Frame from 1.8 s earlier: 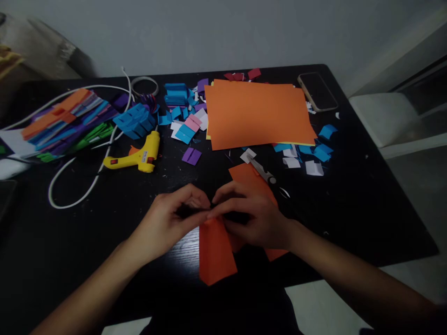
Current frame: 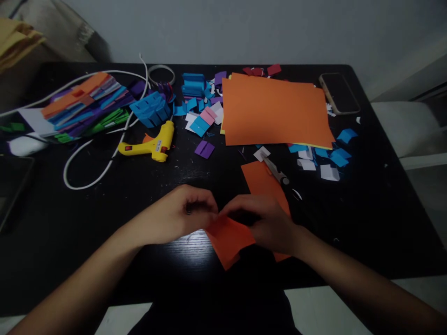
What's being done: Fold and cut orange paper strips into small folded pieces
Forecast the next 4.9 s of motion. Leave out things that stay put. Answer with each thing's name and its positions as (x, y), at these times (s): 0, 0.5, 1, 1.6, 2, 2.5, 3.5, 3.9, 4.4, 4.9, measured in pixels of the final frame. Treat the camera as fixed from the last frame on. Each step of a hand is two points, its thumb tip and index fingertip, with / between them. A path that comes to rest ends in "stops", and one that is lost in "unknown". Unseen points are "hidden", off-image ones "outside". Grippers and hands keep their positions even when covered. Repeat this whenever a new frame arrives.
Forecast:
creased orange paper strip: (227, 238) (220, 243) (221, 244) (219, 247) (225, 246) stops
left hand: (216, 218)/(217, 224) (214, 226)/(217, 234) (214, 228)/(218, 235) (212, 229)/(217, 237) (214, 227)/(218, 234) (215, 229)/(218, 235) (219, 226)/(218, 234) (218, 225)/(220, 232) (217, 224)/(218, 231) (213, 225)/(218, 229)

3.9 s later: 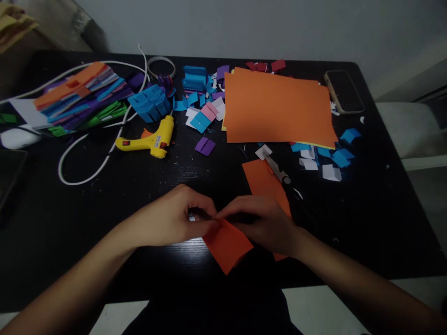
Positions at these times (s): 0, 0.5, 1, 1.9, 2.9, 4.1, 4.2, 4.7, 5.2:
creased orange paper strip: (226, 244) (228, 242) (225, 243) (214, 249) (206, 241) (211, 242) (212, 243) (211, 239) (225, 239)
left hand: (217, 224)/(220, 231) (217, 222)/(217, 230) (212, 223)/(217, 228) (218, 222)/(221, 228) (216, 212)/(227, 208) (222, 214)/(225, 210) (222, 214)/(223, 208) (223, 207)/(221, 212) (221, 209)/(222, 218)
right hand: (223, 225)/(216, 220) (223, 224)/(218, 219) (223, 224)/(218, 219) (223, 228)/(216, 218) (227, 223)/(226, 209) (230, 224)/(230, 214) (229, 222)/(229, 213) (227, 221)/(226, 200) (228, 218)/(219, 205)

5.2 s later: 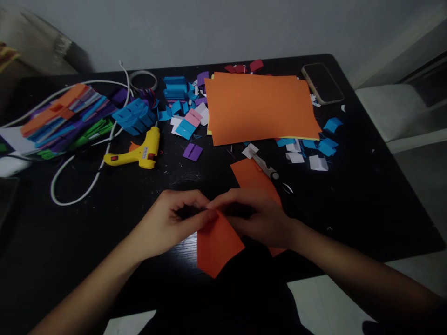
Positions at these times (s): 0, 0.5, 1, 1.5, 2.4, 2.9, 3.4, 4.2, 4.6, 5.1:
creased orange paper strip: (217, 242) (221, 236) (221, 243) (222, 243) (220, 237) (223, 237) (225, 236) (221, 231) (221, 233) (226, 223)
left hand: (211, 213)/(213, 221) (207, 213)/(210, 221) (211, 220)/(212, 224) (210, 208)/(210, 215) (207, 206)/(204, 213) (209, 204)/(210, 207) (211, 208)/(213, 205) (208, 202)/(213, 194) (208, 201)/(212, 207) (218, 219)/(208, 214)
right hand: (218, 221)/(207, 209) (218, 220)/(212, 206) (217, 224)/(205, 214) (217, 211)/(215, 204) (215, 220)/(216, 207) (215, 217)/(215, 208) (217, 213)/(215, 206) (214, 215)/(215, 205) (216, 209)/(217, 207) (221, 198)/(216, 192)

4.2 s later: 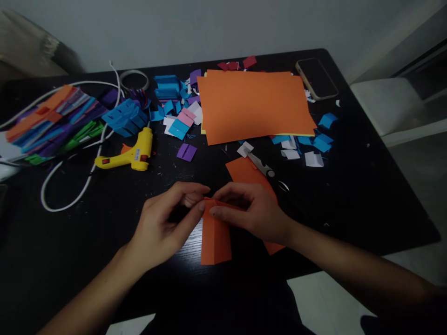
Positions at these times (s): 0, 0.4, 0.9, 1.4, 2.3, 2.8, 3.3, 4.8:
creased orange paper strip: (216, 233) (216, 234) (221, 224) (210, 226) (209, 222) (208, 224) (209, 226) (208, 222)
left hand: (202, 203)/(207, 195) (202, 202)/(206, 208) (213, 220)/(202, 216) (206, 206)/(208, 209) (208, 204)/(208, 208) (208, 207)/(205, 209) (208, 207)/(206, 202) (204, 203)/(207, 201)
right hand: (208, 216)/(210, 206) (210, 210)/(212, 208) (215, 199)/(210, 193) (213, 203)/(209, 194) (215, 202)/(214, 199) (215, 202)/(211, 197) (216, 201)/(211, 198) (219, 199)/(213, 197)

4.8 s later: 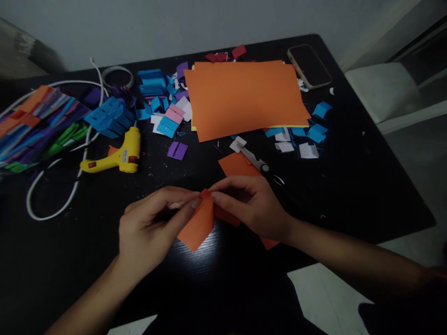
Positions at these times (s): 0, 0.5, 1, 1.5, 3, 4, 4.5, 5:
creased orange paper strip: (200, 221) (201, 223) (202, 226) (203, 226) (201, 223) (206, 242) (206, 217) (206, 222)
left hand: (196, 203)/(198, 200) (197, 204)/(199, 202) (199, 206)/(202, 203) (200, 207)/(202, 205) (199, 204)/(199, 202) (202, 209)/(203, 216) (191, 195)/(197, 190) (197, 197)/(193, 193)
right hand: (210, 197)/(205, 196) (210, 199)/(206, 198) (209, 197)/(207, 197) (208, 196)/(208, 197) (212, 194)/(210, 197) (209, 214)/(206, 216) (208, 190)/(207, 193) (208, 211)/(194, 201)

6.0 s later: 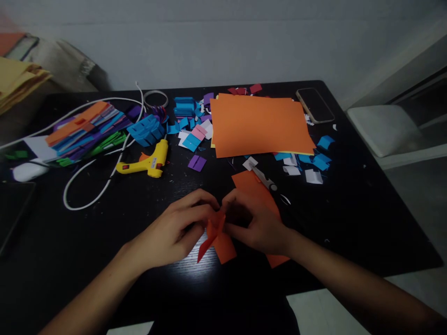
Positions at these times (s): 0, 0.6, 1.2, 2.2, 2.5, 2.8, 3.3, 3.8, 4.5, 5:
creased orange paper strip: (216, 231) (217, 234) (220, 243) (222, 232) (221, 229) (220, 215) (219, 206) (219, 208) (218, 215) (220, 210)
left hand: (199, 223)/(216, 233) (206, 234)/(209, 225) (210, 229)/(212, 232) (208, 228)/(211, 230) (211, 227)/(212, 226) (214, 221)/(209, 214) (217, 208)/(215, 205) (220, 211)/(218, 201) (202, 213)/(222, 213) (221, 208)/(218, 211)
right hand: (217, 232)/(224, 216) (220, 229)/(226, 216) (222, 234)/(219, 231) (223, 235)/(226, 229) (223, 231)/(226, 223) (223, 224)/(221, 211) (221, 218)/(224, 206) (219, 218)/(221, 203) (224, 207)/(222, 211) (218, 213)/(223, 211)

